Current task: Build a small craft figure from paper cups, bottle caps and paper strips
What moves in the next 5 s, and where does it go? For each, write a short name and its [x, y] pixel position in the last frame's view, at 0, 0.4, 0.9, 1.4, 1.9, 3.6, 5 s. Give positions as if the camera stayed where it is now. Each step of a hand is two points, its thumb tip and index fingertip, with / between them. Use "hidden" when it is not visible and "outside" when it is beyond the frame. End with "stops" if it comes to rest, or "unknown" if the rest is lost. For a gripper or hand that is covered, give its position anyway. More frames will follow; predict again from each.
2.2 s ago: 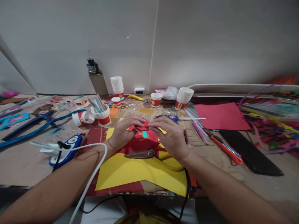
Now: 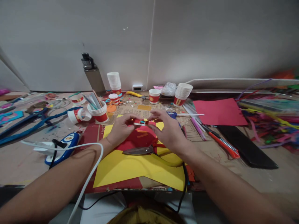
blue hot glue gun: [172, 115] [172, 115] [172, 115] [172, 115] [172, 115] hidden [165, 114]
left hand: [140, 124]/[141, 120] [144, 127]/[141, 120] [146, 127]/[142, 121] [146, 126]/[142, 121] [146, 125]/[142, 121] [136, 123]/[137, 117] [133, 123]/[137, 121]
right hand: [150, 124]/[149, 113] [151, 121]/[154, 108] [152, 120]/[152, 110] [152, 120]/[152, 111] [151, 120]/[151, 113] unknown

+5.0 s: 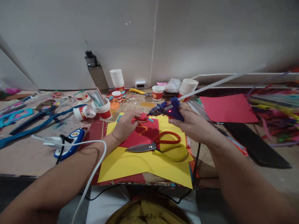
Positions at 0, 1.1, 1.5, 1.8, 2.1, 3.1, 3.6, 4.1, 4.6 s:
red and white cut paper cup base with teal tabs: [142, 118] [143, 118] [144, 119] [137, 115] [136, 112] [133, 107] [119, 98] [137, 113] [145, 117]
blue hot glue gun: [169, 109] [169, 111] [171, 112] [175, 107] [180, 106] [180, 114] stops
orange paper strip: [139, 123] [139, 123] [139, 123] [139, 123] [139, 123] [158, 106] [168, 98] [171, 94] [151, 111]
left hand: [136, 120]/[140, 118] [136, 121]/[142, 120] [139, 121]/[143, 121] [135, 117]/[137, 113] [137, 115]/[133, 111] [134, 109]/[128, 105] [122, 98]/[116, 100] [137, 115]/[136, 110] [138, 119]/[143, 118]
right hand: [168, 118]/[166, 114] [168, 121]/[165, 118] [170, 122]/[168, 119] [175, 116]/[173, 116] [176, 111]/[176, 113] [138, 123]/[138, 122] [165, 101]/[168, 103] [174, 94]/[176, 95] [153, 112]/[152, 111]

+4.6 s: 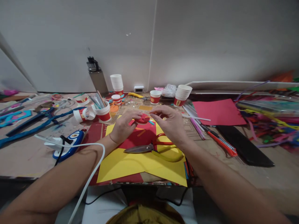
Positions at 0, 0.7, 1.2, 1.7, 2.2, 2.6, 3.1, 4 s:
orange paper strip: [149, 113] hidden hidden [143, 111] [138, 108] [136, 113] [136, 115] hidden
left hand: [137, 121]/[141, 120] [137, 121]/[141, 119] [136, 121]/[141, 119] [143, 122]/[140, 118] [145, 119]/[141, 117] [135, 108]/[138, 113] [137, 111]/[140, 114] [138, 112]/[139, 116]
right hand: [151, 114]/[150, 114] [147, 119]/[144, 118] [148, 120]/[143, 120] [147, 119]/[147, 109] [147, 118]/[150, 119] stops

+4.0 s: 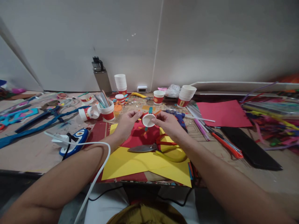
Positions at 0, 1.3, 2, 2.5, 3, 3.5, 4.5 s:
left hand: [142, 112]/[143, 116] [143, 111]/[145, 114] [143, 113]/[145, 117] [141, 110]/[144, 116] [140, 111]/[140, 115] [145, 113]/[147, 117] [148, 118]/[144, 112]

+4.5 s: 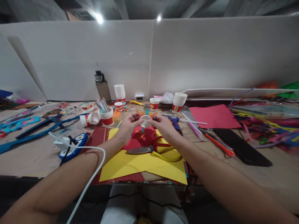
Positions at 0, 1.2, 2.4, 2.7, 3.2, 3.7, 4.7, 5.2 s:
red and white cut paper cup base with teal tabs: [145, 121] [150, 115] [149, 115] [149, 117] [138, 115] [131, 112] [124, 111] [134, 114]
left hand: [144, 120]/[141, 115] [133, 113]/[133, 112] [140, 119]/[139, 120] [142, 122]/[144, 113] [142, 118]/[141, 115] [133, 112]/[132, 110] [126, 110]/[125, 109] [136, 115]/[132, 112]
right hand: [148, 120]/[150, 122] [152, 115]/[155, 117] [152, 116]/[156, 117] [151, 117]/[154, 118] [149, 116]/[150, 116] [150, 121]/[150, 120] [198, 89]/[193, 99] [169, 125]/[173, 123]

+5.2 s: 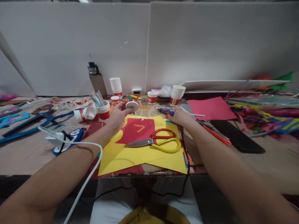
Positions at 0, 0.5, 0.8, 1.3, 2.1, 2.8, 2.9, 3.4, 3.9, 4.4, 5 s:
red and white cut paper cup base with teal tabs: [132, 106] [138, 109] [138, 109] [138, 110] [139, 111] [140, 112] [139, 113] [141, 116] [131, 102] [128, 99] [127, 99]
blue hot glue gun: [168, 113] [174, 94] [171, 94] [165, 98] [163, 99] [164, 101] [163, 101] [163, 104] [168, 110] [168, 114] [168, 114]
orange paper strip: hidden [144, 118] [143, 117] [144, 118] [145, 119] [146, 121] [145, 122] [145, 127] [140, 99] [137, 98] hidden
left hand: [135, 107]/[130, 104] [137, 112]/[137, 109] [136, 111]/[137, 109] [135, 112]/[137, 110] [135, 112]/[138, 111] [138, 114]/[139, 113] [139, 115]/[140, 113] [138, 118]/[142, 119] [134, 106]/[128, 103] [131, 104]/[125, 102] [130, 103]/[124, 102]
right hand: [168, 118]/[172, 116] [171, 105]/[170, 100] [168, 106]/[168, 100] [164, 110]/[165, 107] [163, 110]/[165, 108] [164, 111]/[164, 107] [164, 111]/[164, 107] [164, 113]/[161, 104] [165, 115]/[169, 116] [143, 123]/[142, 121] [140, 124]/[138, 121]

